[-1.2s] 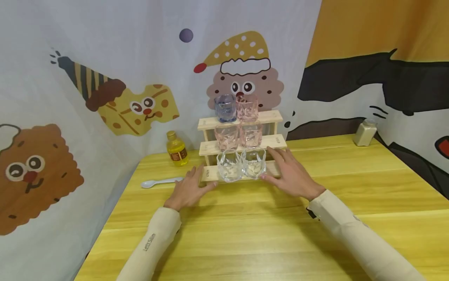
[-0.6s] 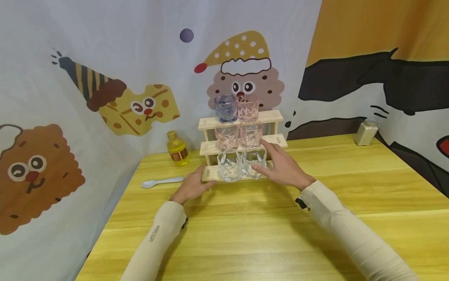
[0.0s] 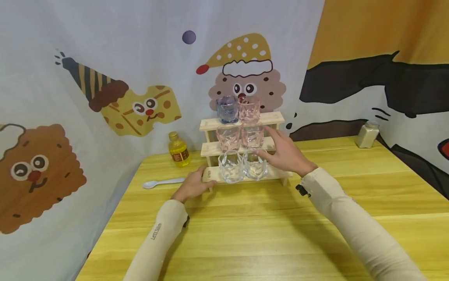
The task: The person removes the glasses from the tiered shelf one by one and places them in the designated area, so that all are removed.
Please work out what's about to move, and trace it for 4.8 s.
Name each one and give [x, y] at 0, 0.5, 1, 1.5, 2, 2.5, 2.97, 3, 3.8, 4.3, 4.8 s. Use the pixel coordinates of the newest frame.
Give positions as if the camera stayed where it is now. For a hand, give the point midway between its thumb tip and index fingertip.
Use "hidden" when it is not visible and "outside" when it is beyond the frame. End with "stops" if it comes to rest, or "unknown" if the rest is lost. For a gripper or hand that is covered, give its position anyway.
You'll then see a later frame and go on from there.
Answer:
pink glass: [249, 111] [249, 111] [249, 111] [249, 111] [248, 109] [252, 108] [264, 104] [265, 104] [306, 110] [304, 136] [299, 157]
right hand: [260, 137] [260, 127] [255, 110] [252, 101] [249, 99] [253, 100] [265, 94] [267, 93] [311, 99] [308, 129] [303, 151]

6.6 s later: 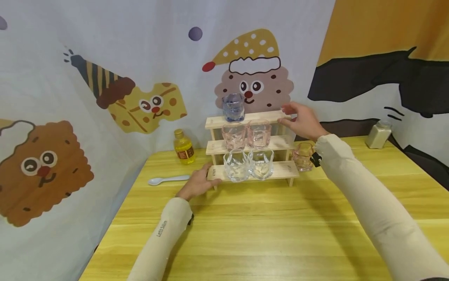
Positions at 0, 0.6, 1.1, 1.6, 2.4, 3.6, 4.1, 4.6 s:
blue glass: [234, 108] [234, 108] [233, 107] [234, 108] [252, 99] [318, 115] [333, 130] [332, 148]
right hand: [282, 113] [249, 100] [236, 97] [237, 99] [254, 91] [327, 105] [342, 123] [340, 143]

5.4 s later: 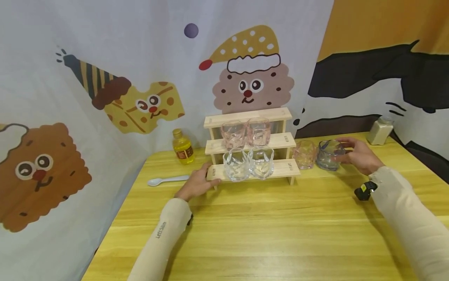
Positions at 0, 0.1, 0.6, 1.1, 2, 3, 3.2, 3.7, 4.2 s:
pink glass: [258, 133] [258, 133] [258, 133] [258, 133] [259, 132] [271, 127] [281, 126] [311, 132] [341, 136]
right hand: [337, 149] [336, 149] [334, 150] [309, 133] [262, 123] [275, 117] [286, 117] [316, 122] [348, 127]

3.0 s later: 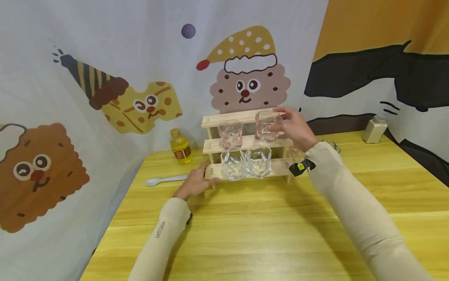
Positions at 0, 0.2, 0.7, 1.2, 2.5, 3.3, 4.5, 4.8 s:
pink glass: [267, 126] [278, 126] [307, 132] [336, 135] [351, 154] [349, 154] [352, 151] [352, 151]
right hand: [272, 117] [282, 117] [312, 122] [343, 126] [360, 146] [358, 147] [347, 134] [311, 133]

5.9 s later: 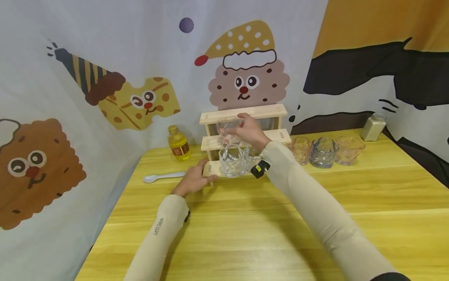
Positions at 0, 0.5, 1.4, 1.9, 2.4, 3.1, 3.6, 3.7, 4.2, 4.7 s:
pink glass: [229, 131] [228, 132] [246, 125] [283, 136] [302, 151] [312, 170] stops
right hand: [233, 122] [228, 123] [245, 114] [283, 125] [305, 141] [312, 165] [310, 164] [310, 164] [301, 164] [264, 154]

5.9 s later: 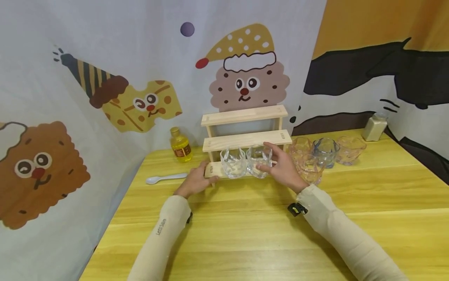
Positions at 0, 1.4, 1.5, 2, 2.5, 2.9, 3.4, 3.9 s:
clear glass: [259, 162] [339, 176] [345, 175] [348, 170] [341, 173] [338, 174] stops
right hand: [262, 154] [344, 168] [350, 164] [352, 161] [346, 164] [343, 166] [341, 165] [334, 163]

